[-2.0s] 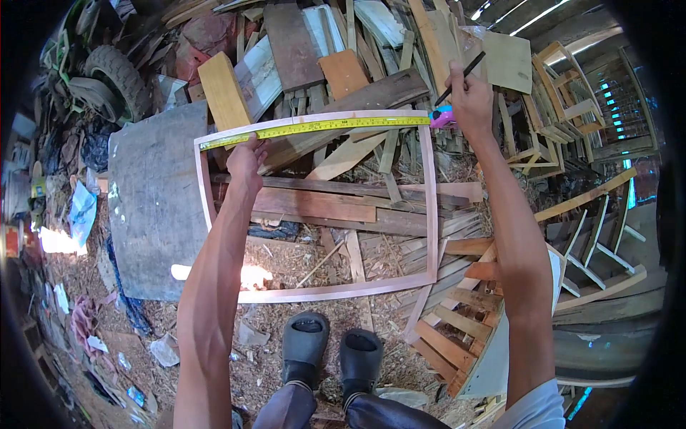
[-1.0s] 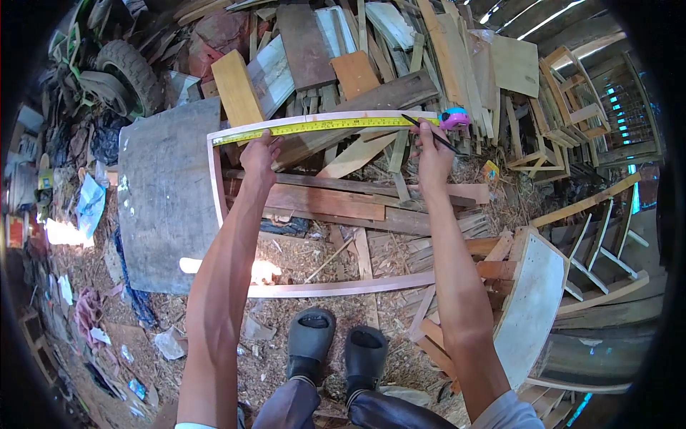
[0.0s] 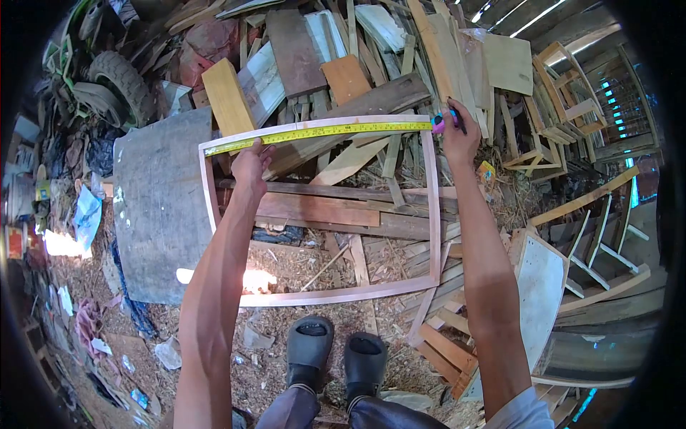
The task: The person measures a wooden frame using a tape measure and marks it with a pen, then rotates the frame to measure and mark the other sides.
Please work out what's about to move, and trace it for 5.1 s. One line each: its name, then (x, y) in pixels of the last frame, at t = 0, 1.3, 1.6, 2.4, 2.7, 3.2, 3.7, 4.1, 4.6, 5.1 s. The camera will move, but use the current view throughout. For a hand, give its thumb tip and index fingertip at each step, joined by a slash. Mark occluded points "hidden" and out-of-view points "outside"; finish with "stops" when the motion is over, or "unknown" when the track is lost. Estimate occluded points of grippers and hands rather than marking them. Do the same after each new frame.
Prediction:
black pen: (457, 118) (451, 114) (454, 116) (456, 94) (431, 89) (476, 100) (464, 122) (470, 100) (439, 90) (435, 89)
right hand: (448, 112)/(453, 101) (433, 112)/(446, 97) (437, 118)/(448, 101) (442, 95)/(440, 101) (416, 92)/(414, 93) (466, 98)/(465, 98) (458, 110)/(459, 104) (458, 95)/(460, 89) (420, 88)/(419, 89) (416, 90)/(415, 92)

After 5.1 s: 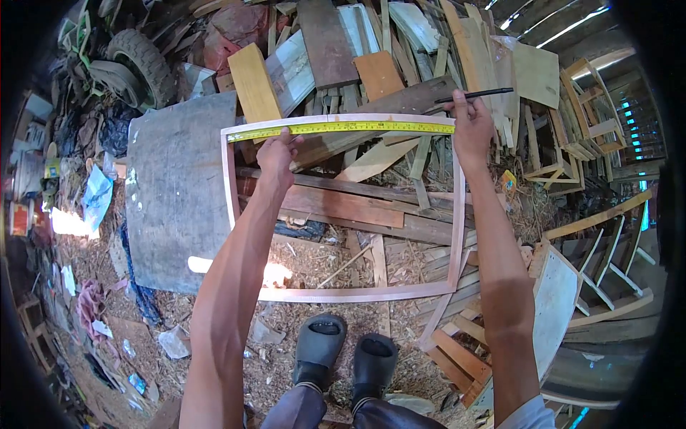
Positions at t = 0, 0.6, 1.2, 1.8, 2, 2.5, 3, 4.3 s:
black pen: (474, 95) (397, 99) (394, 107) (371, 109) stops
right hand: (456, 94)/(453, 96) (373, 106)/(373, 101) (369, 114)/(371, 108) (352, 118)/(352, 112) stops

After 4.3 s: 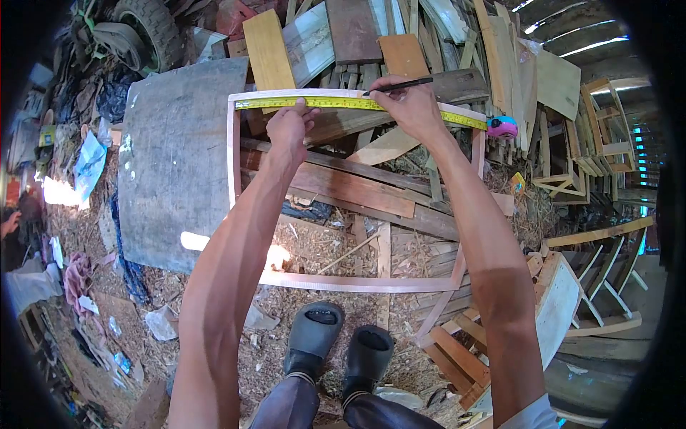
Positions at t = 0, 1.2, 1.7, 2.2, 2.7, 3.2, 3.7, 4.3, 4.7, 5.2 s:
pink and blue tape measure with yellow blade: (366, 104) (382, 106) (380, 229) (360, 284) (361, 270) (350, 284) stops
black pen: (398, 87) (537, 124) (544, 210) (492, 254) (477, 242) (460, 247) (465, 247) (468, 246) (465, 247) (470, 239)
left hand: (302, 99)/(309, 103) (306, 99)/(311, 100) (227, 210)/(229, 204) (252, 272)/(248, 261) (263, 265)/(258, 260) (256, 280)/(254, 275) (269, 281)/(265, 274) (254, 280)/(257, 274) (247, 278)/(249, 272) (245, 280)/(247, 274)
right hand: (378, 96)/(379, 91) (495, 121)/(522, 134) (494, 234)/(526, 228) (452, 282)/(488, 270) (436, 268)/(471, 258) (422, 278)/(463, 264) (429, 278)/(464, 265) (439, 277)/(466, 264) (439, 281)/(466, 267) (448, 270)/(476, 257)

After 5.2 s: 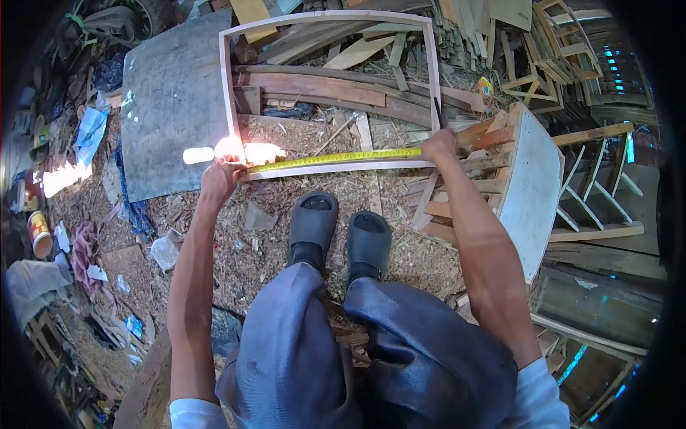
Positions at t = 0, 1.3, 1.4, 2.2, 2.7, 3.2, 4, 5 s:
rectangular wooden frame: (331, 94) (330, 89) (328, 88) (401, 14) (595, 164) (529, 214) (523, 208) (527, 202)
pink and blue tape measure with yellow blade: (338, 158) (343, 138) (340, 138) (463, 71) (615, 274) (553, 255) (563, 233) (553, 234)
black pen: (439, 115) (445, 104) (441, 104) hidden hidden hidden (597, 262) (592, 264)
left hand: (242, 174)/(243, 170) (254, 149)/(248, 156) (247, 144)/(243, 152) (171, 85)/(174, 101) (628, 172)/(598, 141) (524, 182)/(511, 169) (534, 155)/(511, 147) (508, 164)/(498, 159)
right hand: (425, 144)/(450, 133) (427, 129)/(437, 130) (423, 129)/(431, 129) (593, 122)/(586, 121) (616, 303)/(611, 299) (572, 286)/(569, 286) (580, 271)/(581, 271) (577, 271)/(576, 269)

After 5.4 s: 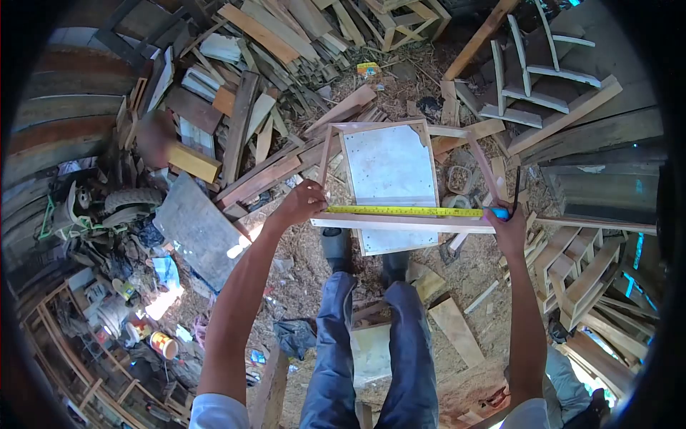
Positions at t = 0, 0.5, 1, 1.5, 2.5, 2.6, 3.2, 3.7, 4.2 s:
rectangular wooden frame: (404, 178) (413, 179) (433, 182) (434, 180) (421, 182) stops
pink and blue tape measure with yellow blade: (414, 211) (422, 216) (442, 215) (445, 213) (436, 214) (434, 213) stops
black pen: (517, 189) (523, 191) (540, 187) (542, 183) (541, 185) (540, 185) (535, 182) (525, 177) (530, 171)
left hand: (325, 204)/(324, 200) (317, 213)/(316, 211) (317, 216)/(317, 215) (318, 217)/(318, 216) (325, 224)/(321, 217) (329, 238)/(322, 214) stops
right hand: (488, 209)/(503, 202) (497, 214)/(511, 206) (516, 209)/(528, 203) (519, 205)/(530, 199) (519, 207)/(530, 202) (517, 207)/(529, 203) (516, 206)/(525, 199) (511, 203)/(522, 197) (511, 199)/(526, 191)

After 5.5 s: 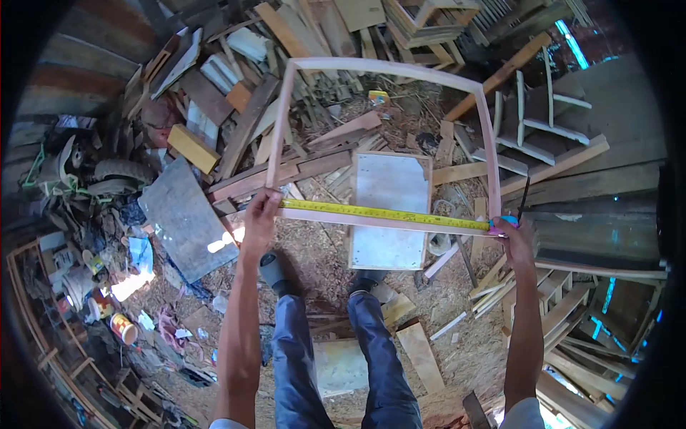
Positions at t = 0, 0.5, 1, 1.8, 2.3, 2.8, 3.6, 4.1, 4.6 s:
rectangular wooden frame: (386, 144) (210, 163) (209, 181) (219, 202) (214, 216) (214, 216) (217, 211) stops
pink and blue tape measure with yellow blade: (394, 216) (234, 203) (237, 204) (252, 224) (244, 240) (247, 236) (248, 233) stops
black pen: (523, 199) (315, 127) (286, 139) (308, 166) (292, 180) (300, 174) (282, 172) (295, 160) (290, 162)
left hand: (277, 195)/(280, 201) (168, 236)/(172, 237) (200, 241)/(202, 240) (220, 256)/(220, 254) (213, 273)/(213, 271) (217, 269)/(216, 267) stops
right hand: (498, 220)/(503, 214) (290, 165)/(316, 147) (267, 163)/(287, 146) (289, 179)/(308, 169) (278, 195)/(293, 183) (286, 187)/(299, 177) (277, 194)/(287, 183) (284, 181)/(295, 167) (282, 184)/(292, 170)

